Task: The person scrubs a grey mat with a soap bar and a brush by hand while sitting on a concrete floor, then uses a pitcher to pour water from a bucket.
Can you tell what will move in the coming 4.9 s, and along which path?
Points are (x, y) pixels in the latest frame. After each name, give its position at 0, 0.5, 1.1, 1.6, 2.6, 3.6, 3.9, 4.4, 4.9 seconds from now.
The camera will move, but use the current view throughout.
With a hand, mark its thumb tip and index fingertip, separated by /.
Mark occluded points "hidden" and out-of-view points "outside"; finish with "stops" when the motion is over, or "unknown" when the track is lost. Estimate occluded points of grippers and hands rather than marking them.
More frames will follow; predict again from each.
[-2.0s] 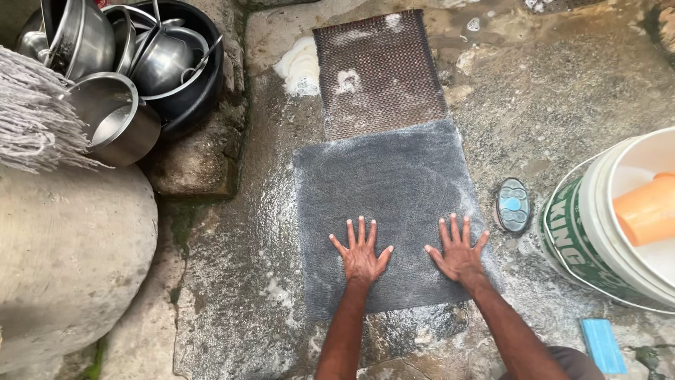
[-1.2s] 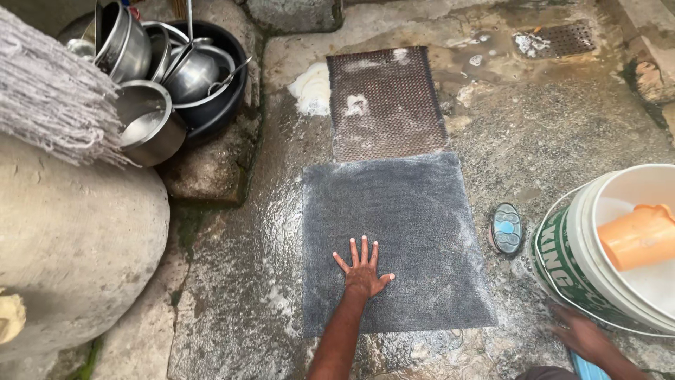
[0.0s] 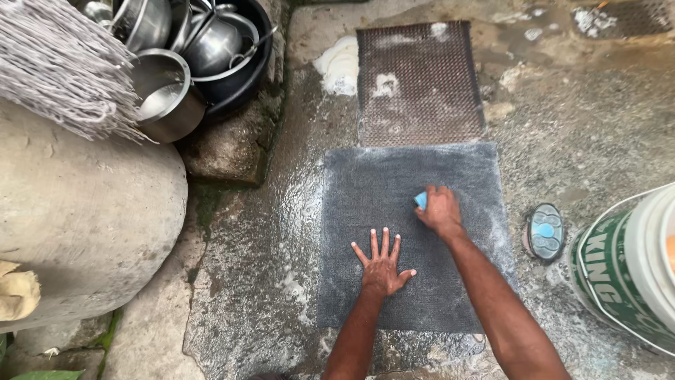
blue soap bar: (427, 206) (425, 204) (424, 224) (424, 219) (501, 191) (533, 195) stops
left hand: (417, 271)/(396, 235) (413, 266)/(395, 233) (422, 199)/(411, 186) (409, 183)/(426, 181) (400, 187)/(415, 180) (419, 197)/(416, 178) (387, 194)/(369, 175) (381, 196)/(368, 179) (377, 210)/(371, 191)
right hand: (417, 211)/(429, 190) (416, 212)/(432, 190) (427, 218)/(422, 204) (431, 206)/(420, 201) (492, 183)/(493, 180) (427, 197)/(434, 175) (420, 182)/(432, 165) (444, 168)/(458, 152) (518, 201)/(533, 185)

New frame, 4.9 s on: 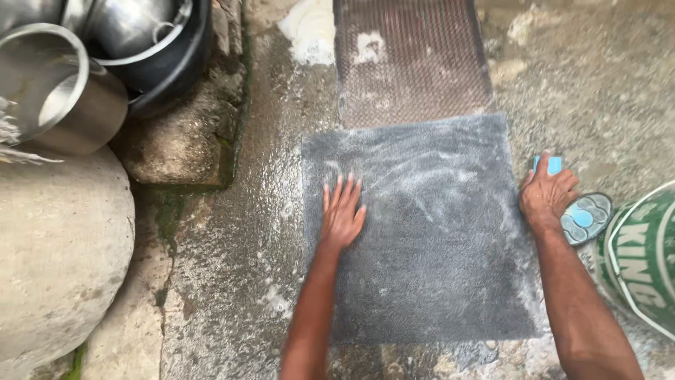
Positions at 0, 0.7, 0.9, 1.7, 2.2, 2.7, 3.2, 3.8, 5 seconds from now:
blue soap bar: (548, 175) (401, 143) (494, 131) (301, 148) (367, 200) (369, 180) (489, 164) (324, 176) (388, 314)
left hand: (361, 205)/(353, 180) (342, 219)/(323, 200) (346, 218)/(324, 199) (344, 219)/(314, 198) (347, 223)/(310, 199) (347, 217)/(312, 197) (351, 219)/(318, 196) (345, 223)/(309, 196) (341, 304)/(318, 274)
right hand: (529, 172)/(548, 151) (395, 162)/(400, 155) (474, 126)/(495, 119) (305, 156)/(295, 147) (371, 213)/(366, 206) (375, 192)/(364, 177) (474, 166)/(475, 159) (322, 188)/(315, 179) (382, 315)/(379, 300)

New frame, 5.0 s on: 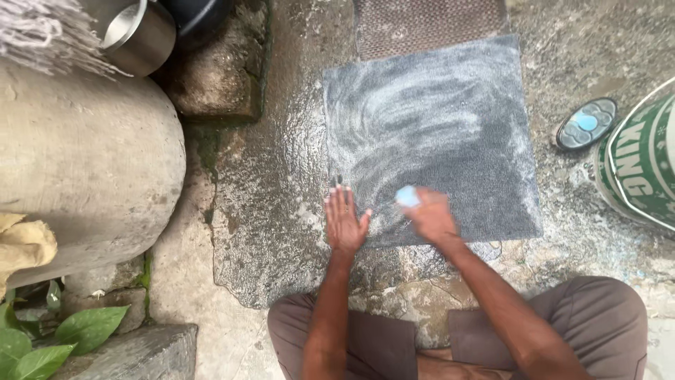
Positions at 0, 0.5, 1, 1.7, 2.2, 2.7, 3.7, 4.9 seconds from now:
blue soap bar: (413, 199) (453, 185) (447, 171) (383, 221) (476, 189) (482, 119) (452, 213) (450, 101)
left hand: (370, 211)/(350, 187) (392, 224)/(380, 189) (387, 218)/(374, 185) (366, 195)/(346, 175) (414, 207)/(408, 179) (375, 183)/(354, 164) stops
right hand: (406, 216)/(403, 207) (444, 194)/(450, 172) (436, 180)/(442, 160) (376, 227)/(381, 230) (458, 190)/(479, 183) (459, 131)/(462, 124) (441, 215)/(454, 218) (439, 110)/(458, 103)

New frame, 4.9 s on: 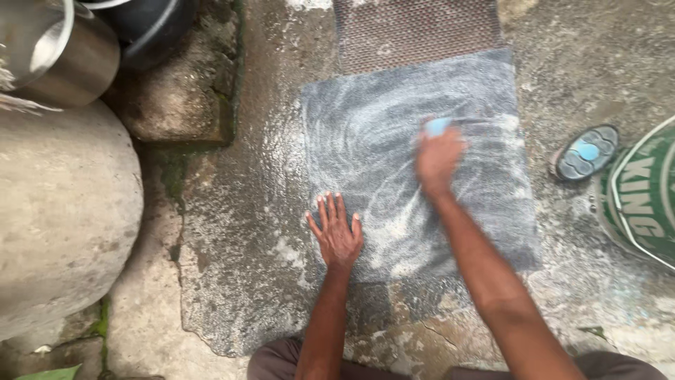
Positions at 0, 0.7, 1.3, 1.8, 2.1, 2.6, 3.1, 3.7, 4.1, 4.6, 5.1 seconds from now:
blue soap bar: (438, 135) (486, 76) (430, 99) (560, 99) stops
left hand: (354, 215)/(336, 195) (379, 125)/(356, 101) (371, 107)/(355, 86) (378, 105)/(357, 85) (371, 103)/(357, 84) (366, 102)/(349, 83) (382, 94)/(354, 78) (372, 121)/(354, 99) (380, 107)/(367, 90) (389, 133)/(380, 109) (361, 136)/(347, 109)
right hand: (424, 135)/(445, 126) (466, 78)/(475, 64) (428, 114)/(416, 109) (497, 73)/(516, 61) (374, 122)/(372, 96) (369, 110)/(372, 90) (447, 95)/(467, 72) (445, 97)/(460, 72) (445, 98)/(461, 73) (445, 82)/(463, 62) (377, 176)/(379, 153)

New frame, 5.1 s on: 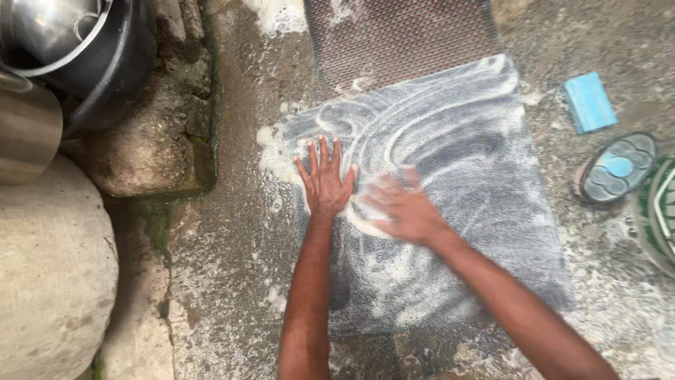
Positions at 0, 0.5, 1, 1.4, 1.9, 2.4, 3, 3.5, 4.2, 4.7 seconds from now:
left hand: (352, 167)/(334, 139) (410, 229)/(398, 192) (325, 220)/(301, 202) (313, 255)/(287, 230) (308, 265)/(276, 236) (335, 254)/(311, 229) (434, 258)/(414, 220) (425, 239)/(401, 208) (425, 327)/(414, 283) (392, 309)/(374, 274)
right hand: (373, 215)/(374, 186) (437, 170)/(449, 136) (338, 229)/(340, 194) (326, 259)/(322, 223) (340, 311)/(332, 278) (349, 308)/(352, 274) (458, 276)/(459, 237) (467, 183)/(484, 152) (436, 302)/(443, 267) (402, 293)/(406, 261)

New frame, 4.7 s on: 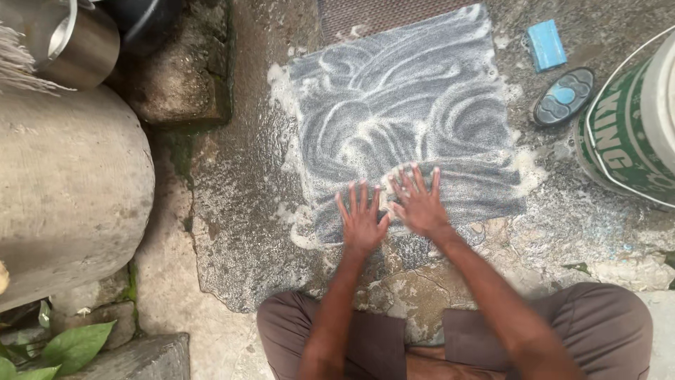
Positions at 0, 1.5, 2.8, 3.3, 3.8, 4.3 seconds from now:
oval grey and blue scrub brush: (563, 97) (563, 97) (392, 135) (399, 138) stops
left hand: (384, 213)/(370, 187) (375, 182)/(368, 154) (371, 179)/(364, 154) (373, 178)/(366, 153) (373, 179)/(367, 154) (365, 189)/(341, 175)
right hand: (393, 195)/(397, 171) (455, 135)/(469, 110) (381, 150)/(405, 116) (423, 148)/(431, 119) (465, 109)/(490, 91) (383, 213)/(384, 189)

